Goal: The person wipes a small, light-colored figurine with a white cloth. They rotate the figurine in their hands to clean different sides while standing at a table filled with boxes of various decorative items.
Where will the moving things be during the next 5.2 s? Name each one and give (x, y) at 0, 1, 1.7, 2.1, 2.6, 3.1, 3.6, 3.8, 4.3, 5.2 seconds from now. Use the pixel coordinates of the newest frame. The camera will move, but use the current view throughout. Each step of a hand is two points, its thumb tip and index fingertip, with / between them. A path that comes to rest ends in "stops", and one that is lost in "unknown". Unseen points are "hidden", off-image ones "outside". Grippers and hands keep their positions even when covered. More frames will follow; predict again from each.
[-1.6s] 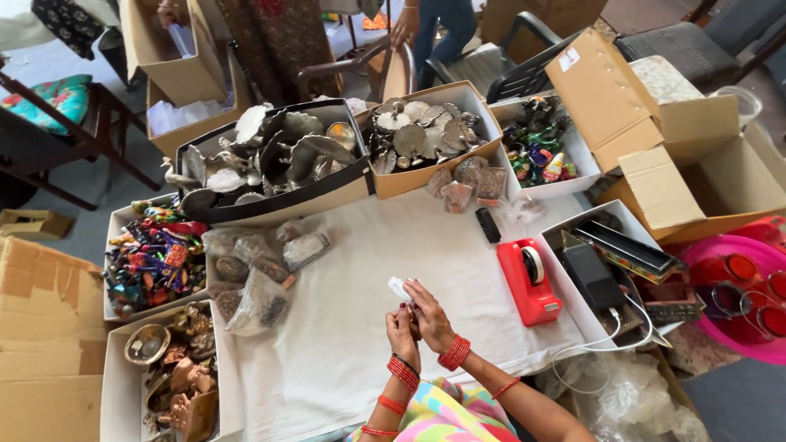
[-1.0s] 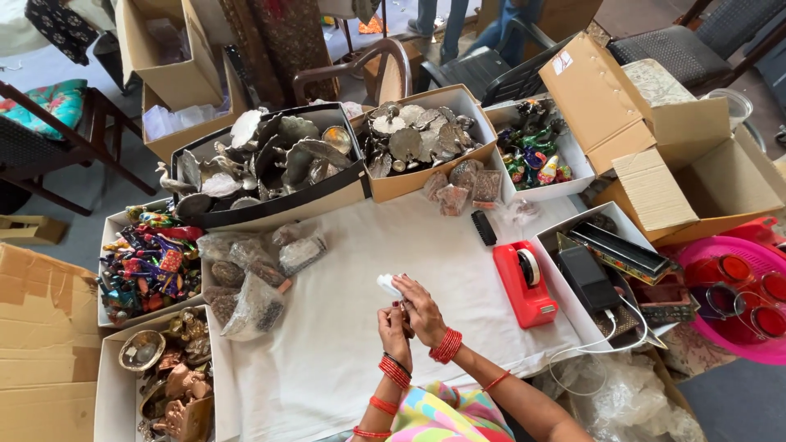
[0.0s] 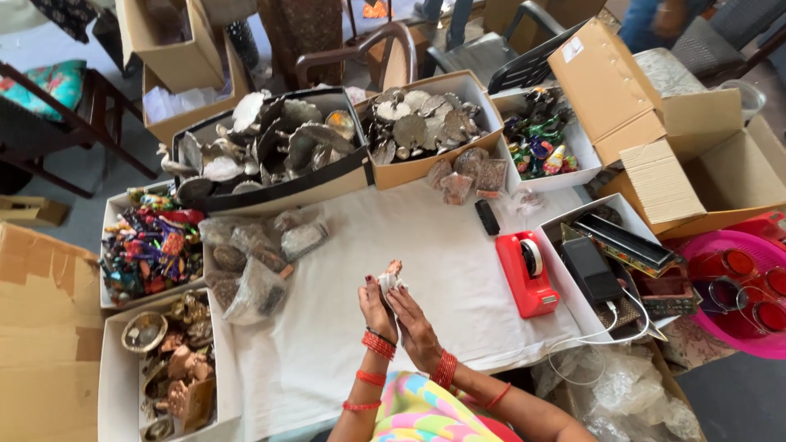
small copper figurine: (392, 282) (392, 277) (371, 274) (410, 268) (401, 271) (397, 264) (384, 264) (393, 264) (384, 261) (399, 272)
white cloth: (388, 287) (380, 271) (382, 295) (416, 297) (410, 303) (404, 295) (392, 275) (403, 257) (389, 264) (400, 246)
left hand: (367, 279)/(377, 283) (350, 277)/(386, 263) (340, 271)/(375, 260) (399, 273)/(397, 271) (388, 268)/(388, 267) (396, 275)/(397, 275) (379, 272)/(387, 270) (387, 273)/(395, 274) (379, 277)/(387, 266) (384, 279)/(400, 277)
right hand: (401, 321)/(389, 297) (393, 302)/(378, 284) (401, 321)/(381, 309) (420, 273)/(412, 258) (415, 280)/(412, 264) (406, 281)/(405, 254) (398, 291)/(399, 263) (407, 260)/(408, 232) (394, 290)/(391, 261) (410, 252)/(401, 234)

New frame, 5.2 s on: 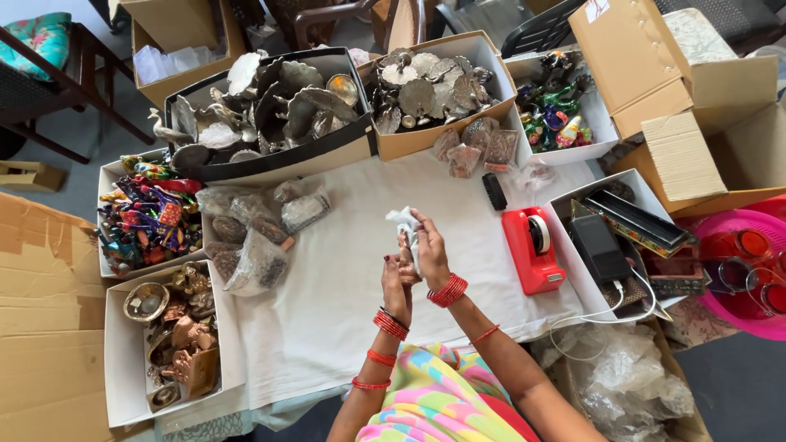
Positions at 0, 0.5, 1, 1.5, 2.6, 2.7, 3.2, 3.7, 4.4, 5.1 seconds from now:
small copper figurine: (405, 252) (407, 258) (400, 260) (389, 247) (386, 247) (392, 249) (392, 252) (387, 249) (404, 256) (402, 258)
white cloth: (407, 226) (407, 229) (398, 242) (394, 257) (397, 257) (401, 246) (400, 244) (394, 254) (395, 239) (394, 234)
right hand: (416, 232)/(407, 213) (420, 241)/(415, 221) (412, 263)/(407, 245) (405, 271)/(401, 260) (406, 271)/(405, 263) (412, 256)/(409, 248) (412, 254)/(409, 247) (402, 273)/(397, 264) (415, 246)/(408, 242) (409, 247)/(402, 244)

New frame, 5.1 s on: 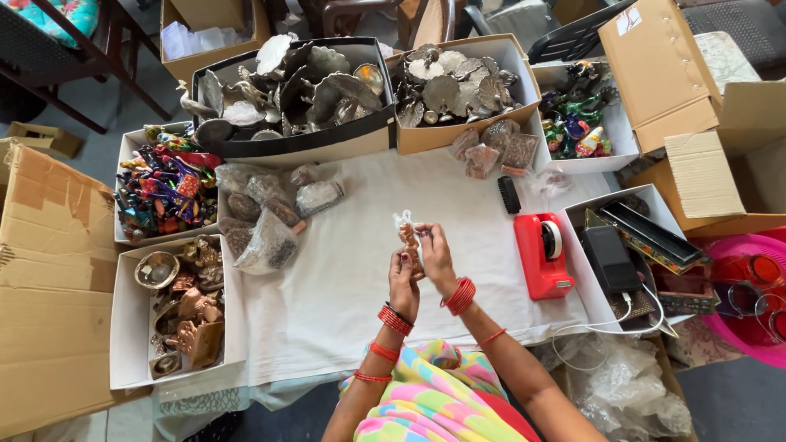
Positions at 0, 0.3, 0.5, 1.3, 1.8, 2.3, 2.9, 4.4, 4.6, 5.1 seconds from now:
small copper figurine: (411, 248) (399, 239) (407, 249) (407, 255) (412, 254) (411, 258) (406, 270) (405, 263) (407, 266) (407, 259)
white cloth: (405, 223) (394, 244) (406, 222) (408, 228) (417, 227) (407, 239) (395, 248) (414, 240) (415, 256) (395, 239)
left hand: (404, 254)/(413, 249) (396, 257)/(401, 244) (403, 253)/(406, 236) (404, 259)/(405, 241) (410, 257)/(412, 242) (408, 258)/(414, 247) (405, 263)/(409, 253) (400, 262)/(401, 249) (394, 259)/(396, 252) (401, 262)/(405, 258)
right hand: (419, 237)/(412, 233) (407, 264)/(400, 256) (415, 230)/(411, 221) (419, 236)/(414, 227) (425, 233)/(416, 226) (419, 240)/(414, 228) (408, 263)/(400, 249) (422, 243)/(421, 236) (419, 268)/(419, 254) (413, 245)/(406, 241)

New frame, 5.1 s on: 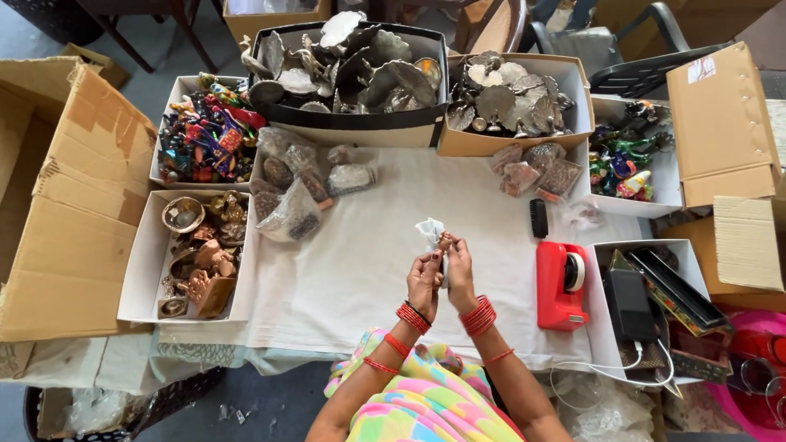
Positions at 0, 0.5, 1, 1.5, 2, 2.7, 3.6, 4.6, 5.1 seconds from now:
small copper figurine: (440, 255) (444, 256) (439, 245) (429, 255) (435, 246) (435, 245) (433, 240) (426, 239) (433, 251)
white cloth: (431, 233) (437, 232) (448, 251) (432, 249) (428, 251) (432, 260) (436, 255) (420, 263) (457, 240)
left hand: (434, 257)/(438, 254) (436, 258)/(439, 250) (431, 255)/(437, 251) (425, 260)/(432, 257) (425, 259)/(435, 251) (421, 254)/(434, 242) (419, 251)/(431, 244) (417, 246)/(440, 247) (421, 244)/(437, 248)
right hand: (448, 243)/(441, 237) (450, 251)/(451, 243) (450, 258)/(450, 248) (437, 270)/(435, 260) (447, 259)/(446, 248) (447, 271)/(439, 262) (444, 265)/(438, 261) (428, 280)/(418, 276) (472, 247)/(470, 237)

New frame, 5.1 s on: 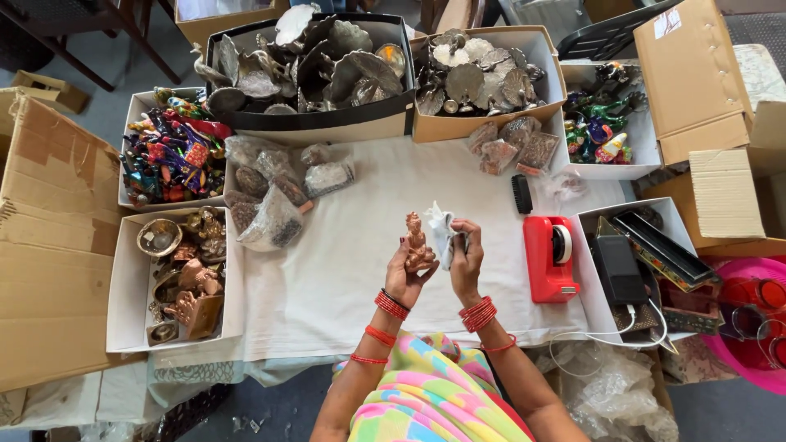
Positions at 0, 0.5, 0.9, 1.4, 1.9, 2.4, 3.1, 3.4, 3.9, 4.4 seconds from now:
small copper figurine: (416, 244) (416, 246) (411, 246) (410, 241) (409, 240) (413, 249) (422, 246) (421, 246) (424, 250) (432, 250)
white cloth: (438, 231) (431, 236) (415, 240) (418, 238) (408, 247) (412, 218) (428, 223) (430, 247) (428, 229) (432, 228)
left hand: (403, 239)/(420, 240) (402, 241)/(417, 235) (399, 246)/(412, 235) (397, 249)/(406, 237) (394, 248)/(406, 243) (404, 247)/(413, 241) (415, 247)/(423, 242) (415, 246)/(420, 242) (420, 249)/(426, 245) (428, 252)/(435, 249)
right hand: (454, 236)/(451, 226) (436, 245)/(431, 237) (422, 255)/(413, 249) (417, 261)/(406, 249) (418, 263)/(408, 246) (423, 236)/(414, 224) (435, 237)/(428, 222) (439, 244)/(443, 224) (440, 232)/(437, 223) (453, 226)/(449, 218)

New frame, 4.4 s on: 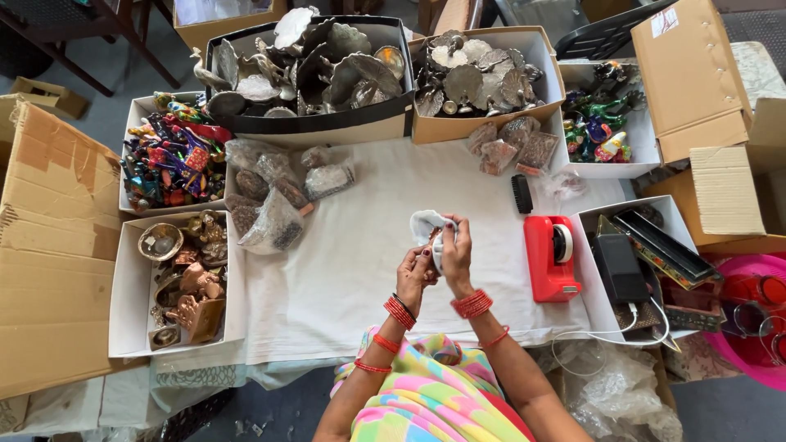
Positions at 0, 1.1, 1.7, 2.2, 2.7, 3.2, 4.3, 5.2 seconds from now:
small copper figurine: (429, 249) (402, 231) (406, 232) (405, 236) (404, 237) (406, 235) (401, 239) (402, 241)
white cloth: (429, 227) (409, 243) (401, 247) (396, 255) (403, 250) (405, 248) (400, 269) (396, 271)
left hand: (425, 251)/(432, 248) (391, 246)/(399, 237) (395, 248)/(404, 235) (392, 249)/(400, 237) (398, 246)/(400, 229) (401, 247)/(403, 227) (389, 248)/(409, 242) (401, 258)/(418, 248)
right hand: (450, 225)/(446, 218) (410, 261)/(406, 251) (417, 265)/(411, 251) (417, 261)/(408, 252) (417, 258)/(411, 250) (423, 257)/(417, 248) (405, 283)/(402, 274) (404, 291)/(395, 285)

